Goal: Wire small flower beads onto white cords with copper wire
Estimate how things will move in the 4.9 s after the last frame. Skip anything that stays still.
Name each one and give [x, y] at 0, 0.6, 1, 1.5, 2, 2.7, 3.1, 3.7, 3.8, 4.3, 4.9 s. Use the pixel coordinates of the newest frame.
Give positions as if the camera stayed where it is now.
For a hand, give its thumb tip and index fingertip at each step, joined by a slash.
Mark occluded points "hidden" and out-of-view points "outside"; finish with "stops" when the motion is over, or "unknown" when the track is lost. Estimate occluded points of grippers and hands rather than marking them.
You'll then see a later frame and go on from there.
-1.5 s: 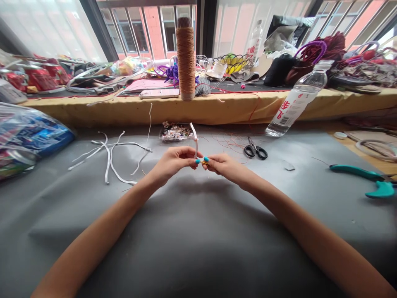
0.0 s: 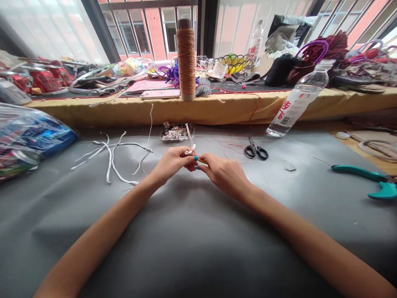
yellow tweezers: [203, 163] hidden hidden hidden [204, 157] [214, 164] [212, 163] [202, 165] [202, 164] [212, 164] [201, 164]
short white cord with flower beads and copper wire: [192, 146] [196, 145] [195, 146] [195, 147] [194, 146] [189, 156] [189, 156] [191, 157] stops
left hand: [200, 158]/[198, 162] [201, 155]/[194, 163] [201, 156]/[197, 162] [201, 157]/[199, 157] [201, 153]/[196, 160] [193, 147]/[191, 152] [194, 148]/[191, 153] [196, 150]/[193, 155] [196, 150]/[193, 155] stops
right hand: [202, 165]/[203, 164] [207, 162]/[203, 165] [205, 163]/[201, 166] [205, 161]/[201, 158] [211, 156]/[207, 158] [205, 163]/[201, 164] [206, 164]/[198, 166] [201, 168]/[199, 167] [202, 167]/[198, 166] [203, 166]/[198, 165] [201, 166]/[202, 164]

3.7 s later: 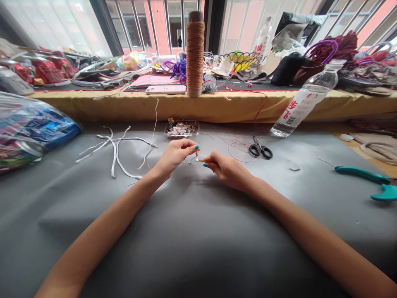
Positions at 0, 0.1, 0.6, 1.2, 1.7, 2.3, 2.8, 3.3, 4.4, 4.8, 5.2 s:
yellow tweezers: [208, 162] [207, 161] [218, 161] [207, 161] [205, 161] [206, 161] [207, 157] [208, 159] [233, 160] [225, 158] [211, 165]
left hand: [203, 146]/[199, 152] [203, 147]/[199, 152] [203, 148]/[199, 153] [203, 149]/[198, 155] [202, 150]/[199, 155] [203, 152]/[200, 156] [202, 148]/[202, 154] [200, 152]/[196, 161] [200, 158]/[199, 145] [196, 143]/[198, 146] [194, 145]/[195, 151]
right hand: [206, 165]/[204, 164] [207, 164]/[203, 163] [208, 163]/[203, 162] [206, 163]/[207, 161] [209, 163]/[202, 161] [207, 162]/[206, 171] [208, 158]/[210, 167] [207, 159]/[208, 170] [219, 143]/[221, 147] [211, 153]/[212, 155] [203, 170]/[207, 176]

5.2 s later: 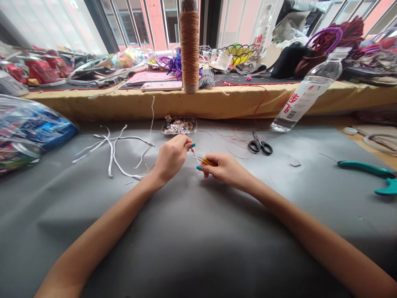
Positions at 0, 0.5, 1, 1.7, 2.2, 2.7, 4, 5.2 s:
yellow tweezers: [209, 162] [209, 163] [210, 160] [224, 152] [225, 153] [226, 153] [213, 164] [205, 157]
short white cord with flower beads and copper wire: [195, 153] [194, 153] [205, 150] [194, 143] [195, 143] [197, 146] [205, 148] [203, 148]
left hand: [191, 143]/[192, 148] [190, 139]/[189, 144] [202, 156]/[201, 160] [196, 148]/[195, 152] [197, 149]/[195, 154] [203, 154]/[197, 155] [206, 156]/[204, 156] [204, 152]/[202, 153]
right hand: [201, 168]/[204, 174] [200, 167]/[206, 174] [199, 164]/[205, 171] [209, 153]/[205, 154] [210, 155]/[205, 154] [210, 155]/[208, 159] [205, 152]/[207, 162] [209, 158]/[207, 159]

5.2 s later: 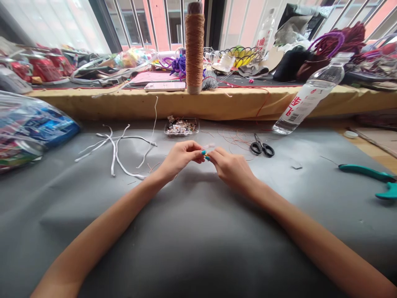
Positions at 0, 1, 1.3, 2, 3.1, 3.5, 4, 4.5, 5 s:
yellow tweezers: [208, 158] [210, 157] [211, 159] [223, 156] [208, 158] [205, 156] [222, 156] [224, 158] [208, 161]
short white cord with flower beads and copper wire: [207, 149] [205, 146] [205, 147] [196, 154] [196, 156] [196, 157] [198, 156] [199, 158] [201, 160]
left hand: [207, 153]/[205, 154] [206, 147]/[200, 155] [208, 152]/[205, 153] [200, 142]/[198, 154] [198, 146]/[197, 156] [198, 146]/[198, 155] [199, 147]/[198, 156] [200, 147]/[197, 157] [203, 152]/[201, 159]
right hand: [212, 158]/[209, 160] [206, 159]/[205, 156] [209, 158]/[207, 160] [214, 158]/[206, 159] [210, 161]/[204, 161] [205, 164]/[203, 158] [210, 157]/[208, 158] [210, 159]/[206, 160] [208, 162]/[209, 173]

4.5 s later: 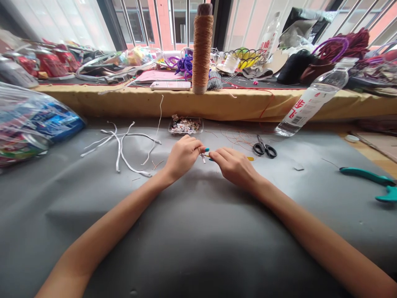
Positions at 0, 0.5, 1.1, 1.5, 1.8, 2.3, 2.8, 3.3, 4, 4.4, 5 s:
yellow tweezers: [228, 157] [213, 160] [215, 156] [234, 140] [226, 149] [226, 153] [229, 148] [228, 152] [238, 128] [247, 148] [241, 151]
short white cord with flower beads and copper wire: [203, 156] [206, 159] [209, 154] [197, 140] [211, 157] [211, 157] [214, 153] [212, 155] [206, 158] [207, 163] [208, 164]
left hand: [205, 146]/[202, 155] [209, 151]/[206, 158] [209, 150]/[209, 156] [199, 139]/[199, 146] [213, 151]/[206, 159] [216, 150]/[205, 159] [214, 154]/[213, 157] [214, 154]/[212, 158] [204, 154]/[204, 161] [205, 155]/[207, 155] [204, 162]/[208, 165]
right hand: [215, 158]/[210, 159] [213, 161]/[213, 171] [214, 154]/[215, 165] [230, 139]/[231, 148] [216, 150]/[215, 151] [213, 155]/[211, 156] [217, 151]/[216, 154] [215, 155]/[217, 159] [232, 142]/[228, 139] [223, 141]/[218, 152] [215, 156]/[218, 160]

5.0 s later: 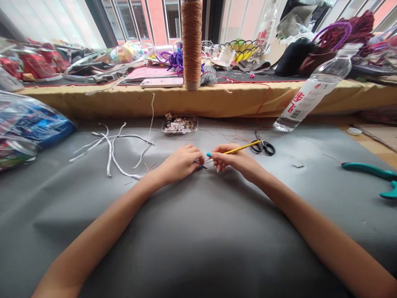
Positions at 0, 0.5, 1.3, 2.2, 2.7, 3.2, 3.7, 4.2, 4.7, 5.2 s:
yellow tweezers: [236, 150] [233, 155] [234, 153] [243, 152] [228, 163] [224, 168] [219, 173] [230, 161] [245, 148] [237, 156]
short white cord with flower beads and copper wire: [202, 165] [202, 165] [207, 165] [201, 161] [201, 156] [205, 159] [205, 158] [206, 155] [202, 146] [203, 148]
left hand: [198, 163]/[203, 166] [198, 163]/[202, 166] [200, 165]/[203, 168] [197, 162]/[205, 159] [202, 153]/[202, 152] [204, 158]/[207, 155] [206, 160]/[207, 154] [208, 159]/[207, 155] [201, 151]/[201, 147] [202, 153]/[203, 150]
right hand: [209, 157]/[212, 160] [213, 163]/[212, 159] [214, 161]/[214, 159] [216, 152]/[217, 151] [207, 155]/[203, 156] [208, 159]/[205, 159] [206, 160]/[205, 163] [211, 151]/[211, 156] [220, 140]/[216, 140] [211, 150]/[214, 149]

